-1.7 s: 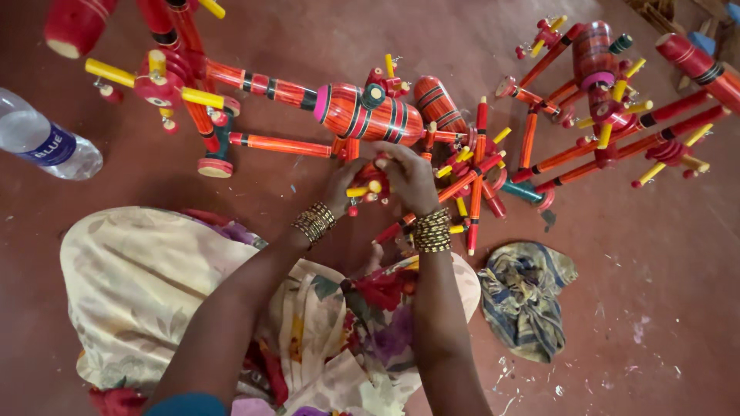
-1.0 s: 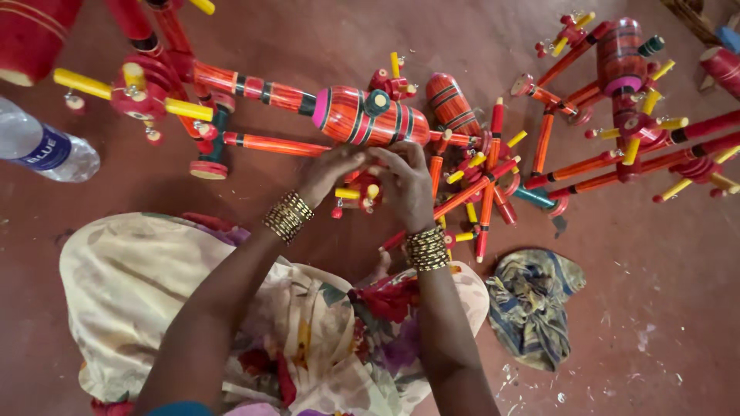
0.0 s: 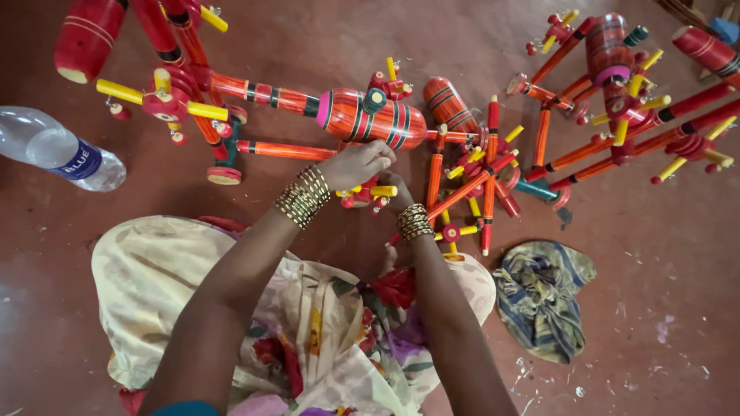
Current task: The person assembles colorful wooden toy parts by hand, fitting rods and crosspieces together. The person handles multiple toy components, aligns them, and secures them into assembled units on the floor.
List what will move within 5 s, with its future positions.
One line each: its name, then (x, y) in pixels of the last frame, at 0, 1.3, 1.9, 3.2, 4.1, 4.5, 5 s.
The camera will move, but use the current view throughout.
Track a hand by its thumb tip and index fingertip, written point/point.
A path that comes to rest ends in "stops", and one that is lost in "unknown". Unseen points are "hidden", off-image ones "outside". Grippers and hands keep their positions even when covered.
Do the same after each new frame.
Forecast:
large red-orange wooden walker toy: (304, 105) (304, 105) (304, 105) (304, 105) (304, 105) (288, 102) (292, 102)
orange rod with yellow-spoked spinner and bells: (365, 191) (360, 180) (353, 176) (350, 193) (341, 193) stops
left hand: (387, 161)/(389, 158) (403, 160)/(410, 163) (394, 161)/(401, 162) (394, 157)/(397, 155) (316, 137)/(303, 123) (309, 120)/(267, 103) (304, 109)/(301, 112)
right hand: (367, 192)/(364, 177) (371, 189)/(371, 164) (367, 189)/(365, 166) (358, 172)/(358, 149) (422, 145)/(425, 133) (411, 124)/(411, 105) (416, 120)/(407, 107)

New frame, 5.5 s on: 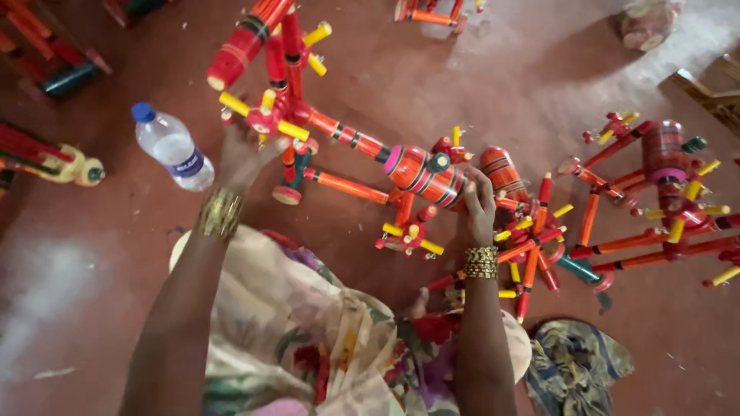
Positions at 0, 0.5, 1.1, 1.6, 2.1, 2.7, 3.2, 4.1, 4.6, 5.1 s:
large red-orange wooden walker toy: (372, 148) (369, 149) (376, 151) (394, 159) (408, 168) (407, 166) (399, 152) (397, 166) stops
orange rod with yellow-spoked spinner and bells: (308, 51) (308, 51) (308, 51) (308, 51) (308, 51) (308, 51) (402, 121) (366, 228) (482, 349) (523, 261)
left hand: (281, 148)/(251, 108) (294, 126)/(287, 98) (310, 135)/(305, 107) (340, 171)/(329, 148) (355, 175)/(329, 147) (360, 177)/(340, 153) (359, 197)/(338, 160) (359, 173)/(341, 150) stops
right hand: (473, 185)/(471, 173) (464, 192)/(472, 170) (484, 201)/(487, 189) (517, 181)/(502, 167) (484, 171)/(502, 157) (427, 210)/(428, 203) (347, 183)/(349, 172) (390, 274)/(387, 277) (542, 408)/(538, 401) (545, 278)/(540, 280)

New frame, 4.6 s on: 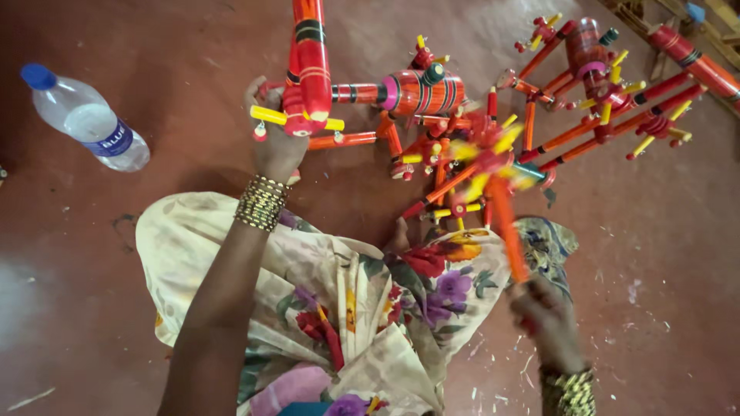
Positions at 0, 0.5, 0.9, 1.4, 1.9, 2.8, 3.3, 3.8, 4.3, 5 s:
large red-orange wooden walker toy: (364, 94) (361, 92) (366, 92) (365, 91) (358, 94) (359, 93) (361, 92) (353, 101) (348, 94) (355, 83)
orange rod with yellow-spoked spinner and bells: (432, 154) (432, 154) (432, 154) (433, 154) (357, 148) (417, 145) (488, 172) (493, 181) stops
orange rod with yellow-spoked spinner and bells: (502, 206) (496, 154) (489, 124) stops
left hand: (310, 107)/(286, 84) (312, 109)/(291, 89) (310, 111)/(287, 91) (315, 116)/(287, 87) (313, 136)/(285, 109) (311, 134)/(283, 108) (317, 132)/(288, 106) (306, 139)/(279, 110) (333, 155)/(298, 123) (290, 150)/(269, 111)
right hand: (517, 288)/(513, 285) (499, 186)/(495, 188) (494, 180)/(495, 176) (397, 174)/(407, 162) (372, 155)/(375, 138) (422, 169)/(434, 142) (510, 179)/(516, 170) (387, 157)/(391, 144) (384, 125)/(403, 100) (333, 106)/(333, 84)

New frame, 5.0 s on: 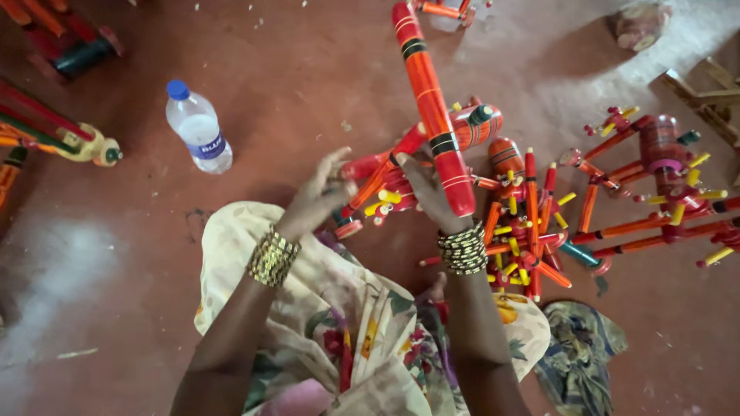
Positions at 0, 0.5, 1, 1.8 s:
large red-orange wooden walker toy: (425, 144) (436, 145) (440, 158) (441, 168)
left hand: (354, 189)/(344, 152) (368, 211)/(366, 192) (380, 229)/(382, 201) (397, 197)/(396, 171)
right hand: (401, 161)/(406, 141) (401, 163)/(404, 151) (440, 181)/(439, 164) (461, 198)/(462, 182)

